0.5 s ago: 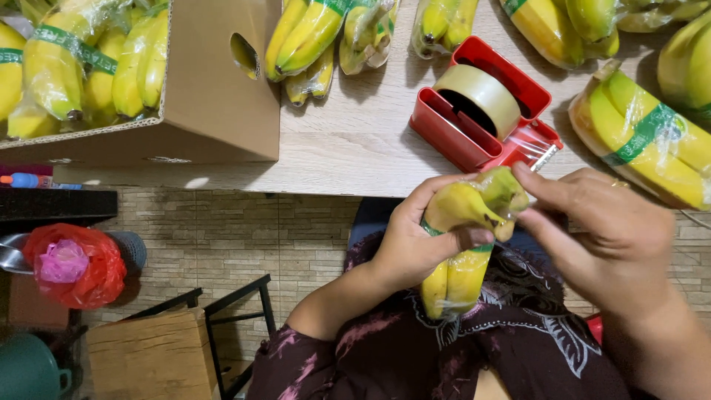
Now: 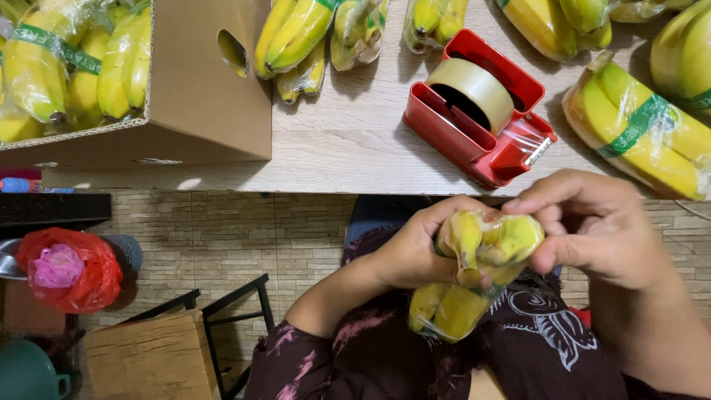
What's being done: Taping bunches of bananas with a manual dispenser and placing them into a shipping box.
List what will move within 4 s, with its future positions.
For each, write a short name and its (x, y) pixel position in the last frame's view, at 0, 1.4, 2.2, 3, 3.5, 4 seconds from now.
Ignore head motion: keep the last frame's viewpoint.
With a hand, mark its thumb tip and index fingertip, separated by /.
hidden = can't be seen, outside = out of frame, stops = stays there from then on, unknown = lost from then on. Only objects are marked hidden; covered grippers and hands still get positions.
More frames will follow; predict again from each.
wrapped banana bunch with green tape: (471, 274) (415, 149) (408, 179) (477, 215) (404, 196) (363, 139)
left hand: (484, 280)/(491, 222) (394, 153)/(373, 101) (410, 186)/(356, 106) (492, 242)/(493, 141) (391, 190)/(378, 142) (346, 136)/(311, 103)
right hand: (536, 263)/(517, 208) (576, 203)/(574, 207) (498, 261)/(469, 210) (469, 281)/(485, 288) (606, 149)/(654, 100) (484, 178)/(530, 115)

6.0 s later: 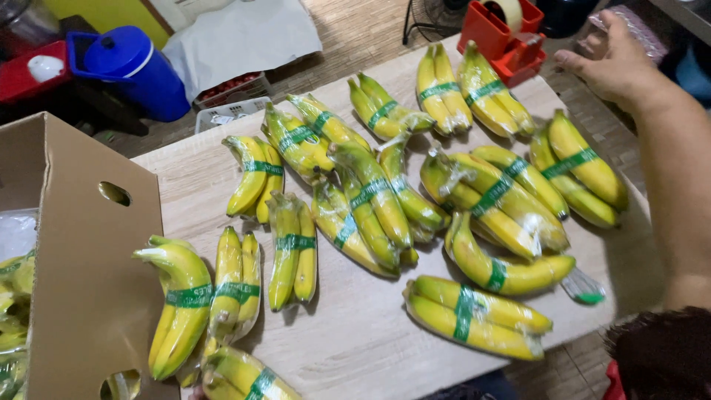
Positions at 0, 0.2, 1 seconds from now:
wrapped banana bunch with green tape: hidden (263, 396) (366, 343)
right hand: (558, 60)/(606, 10) (631, 126)/(697, 89) (633, 280)/(677, 249)

